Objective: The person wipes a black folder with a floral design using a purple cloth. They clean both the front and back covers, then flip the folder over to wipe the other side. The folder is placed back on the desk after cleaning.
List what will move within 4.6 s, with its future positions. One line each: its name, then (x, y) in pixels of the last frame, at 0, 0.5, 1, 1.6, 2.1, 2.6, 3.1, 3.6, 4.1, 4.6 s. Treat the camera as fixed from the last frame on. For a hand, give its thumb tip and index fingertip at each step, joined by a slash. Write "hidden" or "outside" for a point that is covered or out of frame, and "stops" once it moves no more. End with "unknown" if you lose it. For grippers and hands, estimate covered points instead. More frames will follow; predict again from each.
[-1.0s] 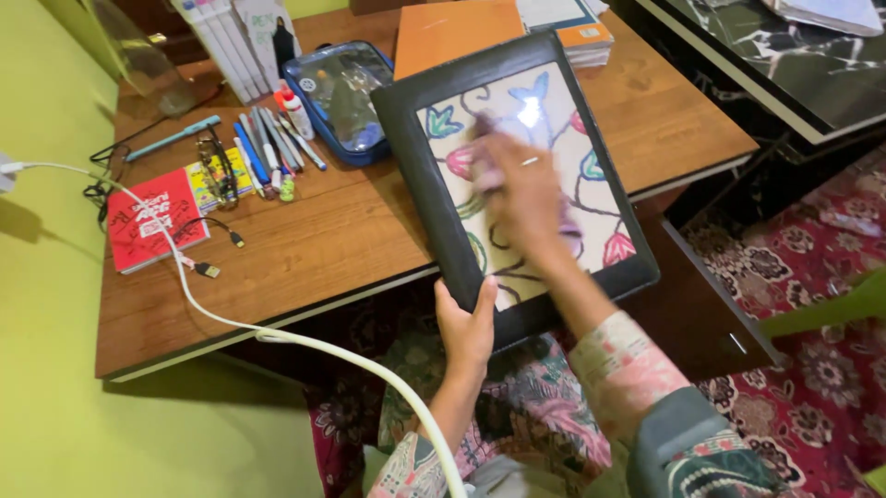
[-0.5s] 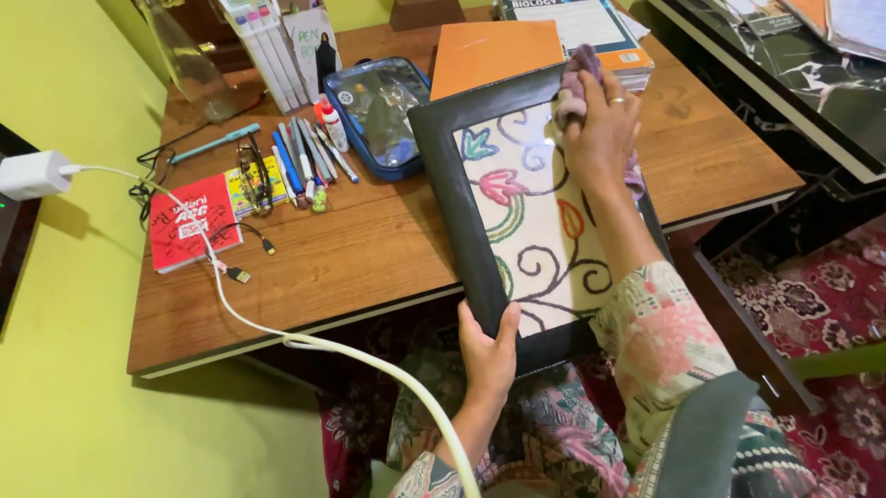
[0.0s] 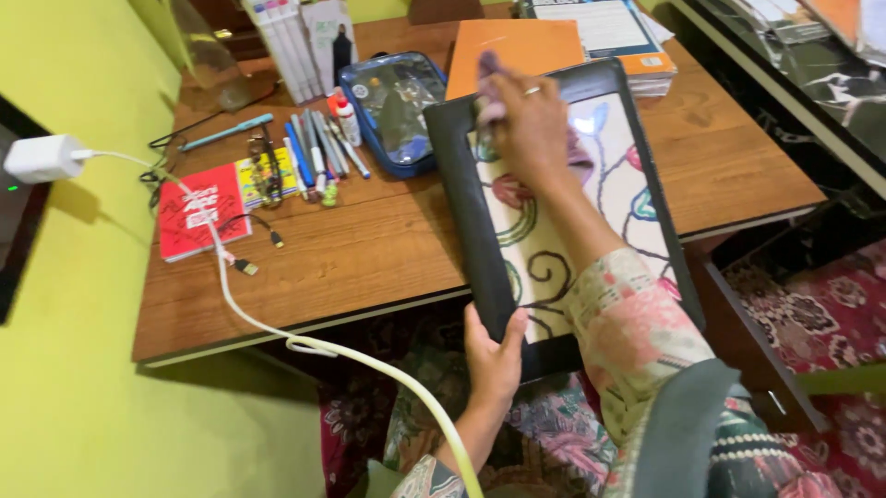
black folder with floral design: (561, 221) (562, 222) (549, 221) (548, 224) (561, 227) (561, 218) (555, 219) (565, 212) (559, 208) (592, 231)
purple cloth: (496, 100) (518, 239) (636, 241) (635, 268) (523, 263) (490, 265) (610, 147) (389, 200) (407, 236) (407, 236)
left hand: (521, 311)/(501, 295) (503, 312)/(498, 293) (501, 311)/(501, 296) (507, 313)/(506, 299) (506, 312)/(507, 301) (506, 310)/(504, 297) (511, 305)/(504, 290) (526, 299)/(502, 280) (525, 288)/(521, 279) (567, 334)/(555, 312)
right hand: (500, 120)/(496, 79) (526, 252)/(520, 216) (644, 271)/(657, 232) (646, 301)/(643, 270) (541, 291)/(536, 257) (506, 277)/(496, 246) (604, 174)/(610, 135) (398, 239)/(378, 197) (511, 283)/(511, 260) (679, 342)/(718, 349)

